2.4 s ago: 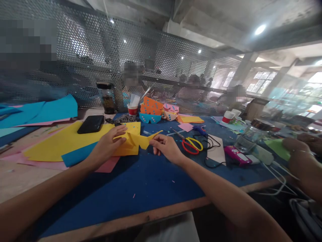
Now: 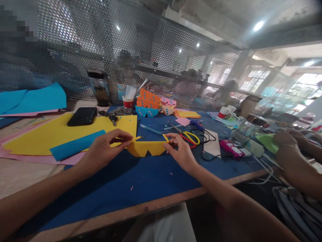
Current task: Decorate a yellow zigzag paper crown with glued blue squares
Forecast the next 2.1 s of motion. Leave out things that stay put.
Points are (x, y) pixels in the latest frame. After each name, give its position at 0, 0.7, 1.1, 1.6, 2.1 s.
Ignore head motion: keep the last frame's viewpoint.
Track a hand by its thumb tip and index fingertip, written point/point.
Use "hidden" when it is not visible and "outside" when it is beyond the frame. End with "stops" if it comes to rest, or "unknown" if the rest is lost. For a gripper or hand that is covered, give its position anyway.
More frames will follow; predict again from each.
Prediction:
left hand: (134, 141)/(131, 139) (133, 144)/(133, 143) (132, 145)/(134, 144) (131, 144)/(133, 143) (99, 125)/(102, 124)
right hand: (164, 144)/(165, 136) (164, 145)/(164, 141) (164, 148)/(164, 143) (165, 147)/(164, 142) (174, 136)/(173, 137)

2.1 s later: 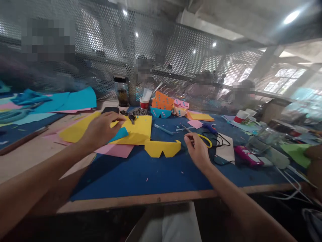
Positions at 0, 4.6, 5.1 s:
right hand: (186, 137)/(185, 138) (189, 147)/(190, 143) (189, 147)/(190, 143)

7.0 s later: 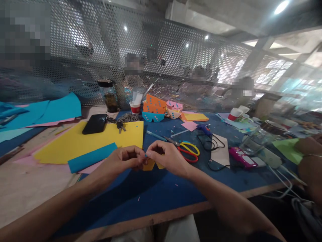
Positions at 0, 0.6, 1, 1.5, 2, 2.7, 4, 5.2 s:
yellow zigzag paper crown: (150, 165) (150, 165) (150, 165) (150, 165) (150, 165) (150, 165) (152, 160) (158, 169)
left hand: (146, 159)/(144, 160) (145, 159)/(141, 163) (145, 161)/(142, 164) (145, 160)/(142, 163) (144, 161)/(143, 164) (143, 162)/(139, 164) (137, 147)/(134, 146) (108, 137)/(107, 135)
right hand: (146, 154)/(147, 155) (144, 156)/(145, 158) (145, 155)/(147, 158) (144, 161)/(146, 162) (146, 157)/(149, 159) (148, 153)/(149, 155) (152, 153)/(157, 154) (169, 134)/(172, 138)

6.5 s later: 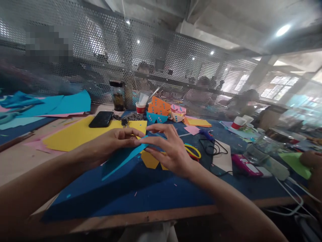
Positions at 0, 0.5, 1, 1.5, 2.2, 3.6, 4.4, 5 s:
folded blue paper sheet: (124, 157) (126, 164) (136, 151) (134, 149) (133, 147) (133, 147) (131, 144) (131, 145)
red and yellow scissors: (192, 151) (192, 151) (192, 151) (185, 152) (185, 133) (166, 144) (160, 160) (158, 166)
left hand: (143, 141)/(144, 138) (144, 148)/(143, 148) (142, 146)/(140, 148) (141, 146)/(139, 146) (138, 140)/(136, 141) (139, 141)/(137, 141) (137, 139)/(133, 137) (138, 139)/(134, 138)
right hand: (147, 148)/(140, 143) (148, 143)/(148, 143) (177, 134)/(176, 137) (184, 153)/(188, 151) (174, 140)/(181, 142) (159, 153)/(164, 148) (152, 161)/(159, 173) (148, 167)/(158, 175)

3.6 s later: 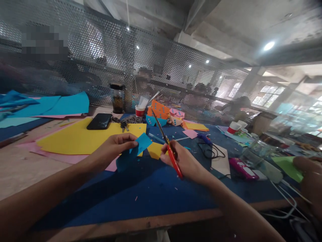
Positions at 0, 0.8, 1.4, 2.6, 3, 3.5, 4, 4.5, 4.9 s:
folded blue paper sheet: (133, 150) (131, 147) (130, 149) (128, 153) stops
red and yellow scissors: (169, 147) (164, 164) (160, 171) stops
right hand: (160, 156)/(165, 151) (156, 164)/(161, 176) (150, 170)/(159, 179) (148, 172)/(164, 174) (149, 171)/(164, 174) (149, 171)/(164, 175) (149, 171)/(164, 176) (149, 172)/(164, 178) (149, 172)/(165, 179)

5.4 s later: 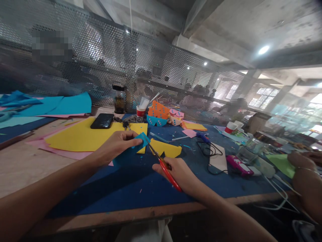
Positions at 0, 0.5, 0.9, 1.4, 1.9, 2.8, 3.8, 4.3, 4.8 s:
folded blue paper sheet: (132, 150) (125, 148) (129, 140) stops
red and yellow scissors: (163, 163) (172, 158) (191, 147) (195, 149) (192, 149) (195, 149) (196, 158) stops
left hand: (146, 141)/(140, 143) (141, 139)/(136, 141) (139, 129)/(138, 126) (149, 154)/(153, 154) (149, 152)/(150, 156) (149, 153)/(151, 157) (152, 153)/(150, 152) (156, 159)/(153, 156) (155, 161)/(153, 159)
right hand: (152, 167)/(167, 174) (160, 156)/(171, 166) (180, 146)/(188, 155) (182, 145)/(188, 154) (183, 145)/(188, 151) (191, 148)/(195, 150) (190, 147)/(189, 146) (161, 157)/(162, 159) (164, 154)/(164, 157)

